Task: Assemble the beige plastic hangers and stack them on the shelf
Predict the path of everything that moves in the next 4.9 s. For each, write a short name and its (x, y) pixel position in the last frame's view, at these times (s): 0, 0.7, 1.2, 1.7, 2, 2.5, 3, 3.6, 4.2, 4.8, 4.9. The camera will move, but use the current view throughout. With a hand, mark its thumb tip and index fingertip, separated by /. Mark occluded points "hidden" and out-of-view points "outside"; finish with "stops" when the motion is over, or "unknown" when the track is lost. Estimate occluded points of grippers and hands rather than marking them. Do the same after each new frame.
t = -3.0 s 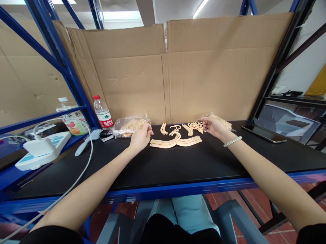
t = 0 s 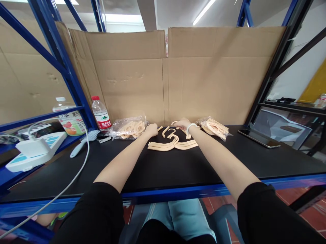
beige plastic hanger arm: (159, 129) (164, 144) (162, 149) (163, 151) (163, 152) (162, 150) (161, 148) (159, 147) (158, 144) stops
beige plastic hanger hook: (175, 123) (188, 137) (185, 139) (182, 139) (182, 139) (180, 140) (182, 139) (183, 138) (183, 137) (176, 139) (175, 139)
left hand: (160, 131)/(158, 129) (172, 150)/(167, 147) (173, 153)/(168, 152) (174, 155)/(168, 155) (175, 155)/(168, 155) (176, 156)/(168, 153) (176, 154)/(167, 151) (175, 152)/(165, 150) (173, 148)/(165, 147) (177, 154)/(175, 152) (177, 154)/(175, 153)
right hand: (175, 127)/(177, 127) (180, 142)/(182, 142) (181, 152)/(180, 151) (180, 154)/(178, 153) (179, 154)/(177, 154) (178, 155)/(176, 155) (179, 154)/(177, 154) (178, 151)/(178, 151) (176, 148)/(176, 149) (180, 140)/(180, 142) (185, 132)/(185, 135)

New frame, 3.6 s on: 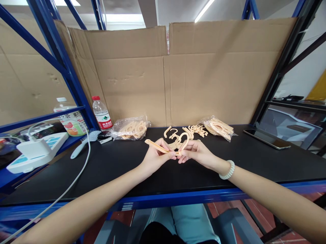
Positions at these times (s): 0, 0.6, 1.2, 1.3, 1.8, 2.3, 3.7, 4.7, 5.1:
beige plastic hanger arm: (160, 148) (159, 146) (160, 146) (159, 145) (159, 145) (159, 145) (157, 145) stops
beige plastic hanger hook: (186, 139) (186, 138) (178, 140) (177, 140) (175, 141) stops
beige plastic hanger arm: (191, 131) hidden hidden hidden (189, 131) (191, 129) (184, 132) (184, 134) (182, 134)
left hand: (178, 154)/(167, 152) (176, 150)/(168, 148) (180, 156)/(178, 154) (180, 156)/(177, 155) (179, 156)/(175, 155) (178, 155)/(173, 154) (176, 151)/(173, 149) (176, 151)/(174, 149) (174, 149)/(172, 147)
right hand: (181, 153)/(180, 152) (179, 150)/(178, 151) (183, 141)/(183, 143) (188, 132)/(188, 135) (190, 138)/(187, 138) (188, 128)/(187, 130) (179, 146)/(177, 144) (177, 150)/(176, 146) (174, 149)/(175, 145)

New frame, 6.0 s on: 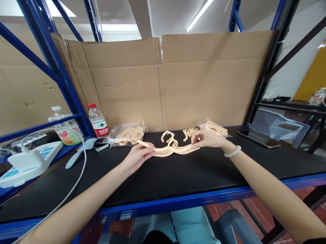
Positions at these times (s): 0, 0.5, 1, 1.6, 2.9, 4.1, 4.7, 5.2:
beige plastic hanger arm: (154, 150) (161, 160) (162, 156) stops
beige plastic hanger hook: (170, 137) (175, 143) stops
left hand: (156, 148)/(154, 146) (157, 161)/(158, 161) (155, 156)/(159, 157) (152, 154)/(155, 154) (151, 155)/(153, 152) (149, 151)/(151, 151) (158, 142)/(160, 140) (165, 137)/(161, 135)
right hand: (192, 149)/(194, 146) (196, 156)/(197, 155) (198, 154)/(199, 154) (200, 146)/(198, 147) (197, 143)/(200, 143) (199, 146)/(201, 146) (185, 130)/(184, 132) (172, 134)/(175, 136)

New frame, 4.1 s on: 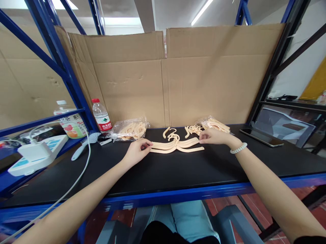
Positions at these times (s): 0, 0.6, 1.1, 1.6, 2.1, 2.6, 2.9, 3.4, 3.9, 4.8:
beige plastic hanger arm: (165, 131) (165, 131) (166, 131) (165, 128) (162, 135) (162, 143) (162, 143) (160, 142) (155, 145) (155, 150)
beige plastic hanger hook: (173, 130) (173, 130) (174, 129) (173, 126) (176, 127) (174, 136) (173, 138) (173, 143) (176, 135) (179, 138)
left hand: (151, 146)/(153, 146) (160, 138)/(162, 136) (166, 133)/(163, 131) (164, 131)/(164, 130) (171, 138)/(167, 140) (170, 146)/(166, 146) (170, 146)/(168, 146) (171, 148)/(165, 146) (173, 152)/(166, 149) (172, 153)/(166, 150)
right hand: (200, 143)/(202, 143) (187, 127)/(186, 128) (173, 131)/(176, 132) (168, 128)/(171, 129) (177, 130)/(174, 132) (176, 137)/(179, 135) (176, 134)/(175, 140) (177, 143)/(179, 147) (175, 142)/(178, 143) (175, 151)/(175, 149)

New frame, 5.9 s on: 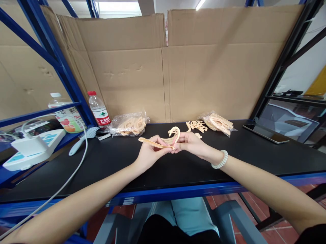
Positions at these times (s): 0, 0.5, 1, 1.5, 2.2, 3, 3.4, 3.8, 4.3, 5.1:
beige plastic hanger arm: (155, 144) (154, 141) (156, 142) (156, 141) (154, 139) (155, 138) (154, 141) (150, 141) stops
beige plastic hanger hook: (177, 134) (178, 133) (173, 134) (171, 136) (166, 134) (172, 131) (170, 133) (166, 134) (167, 137) (166, 137)
beige plastic hanger arm: (188, 126) (188, 126) (188, 126) (188, 126) (188, 119) (178, 116) (178, 121) (177, 129) (181, 128) (180, 131)
left hand: (173, 149)/(165, 149) (171, 145)/(162, 144) (174, 147)/(173, 148) (175, 147)/(171, 147) (173, 145)/(169, 145) (177, 143)/(175, 141) (176, 145)/(173, 143) (172, 147)/(169, 146) (172, 150)/(171, 149) (171, 151)/(170, 150)
right hand: (171, 147)/(173, 146) (170, 143)/(173, 145) (170, 141)/(173, 143) (191, 124)/(187, 126) (188, 123)/(186, 124) (183, 121)/(179, 125) (178, 140)/(177, 135) (175, 144)/(172, 142) (175, 144)/(172, 142) (175, 147)/(171, 146)

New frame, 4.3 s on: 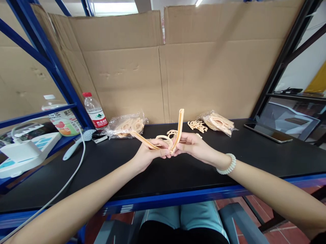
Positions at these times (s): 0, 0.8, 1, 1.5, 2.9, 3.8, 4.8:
beige plastic hanger arm: (149, 144) (149, 144) (149, 144) (150, 145) (148, 146) (148, 144) (163, 155)
beige plastic hanger hook: (166, 139) (164, 140) (165, 140) (166, 141) (165, 140) (165, 131) (174, 137)
beige plastic hanger arm: (179, 131) (178, 135) (179, 134) (179, 137) (181, 134) (189, 138) (190, 154)
left hand: (172, 153)/(170, 152) (171, 154)/(169, 153) (170, 154)/(168, 152) (172, 156)/(170, 154) (171, 151)/(172, 150) (169, 144)/(168, 144) (159, 155)/(153, 155)
right hand: (174, 146)/(171, 145) (174, 150)/(170, 149) (174, 148)/(170, 147) (175, 149)/(171, 148) (174, 146)/(172, 145) (177, 144)/(177, 142) (198, 153)/(200, 153)

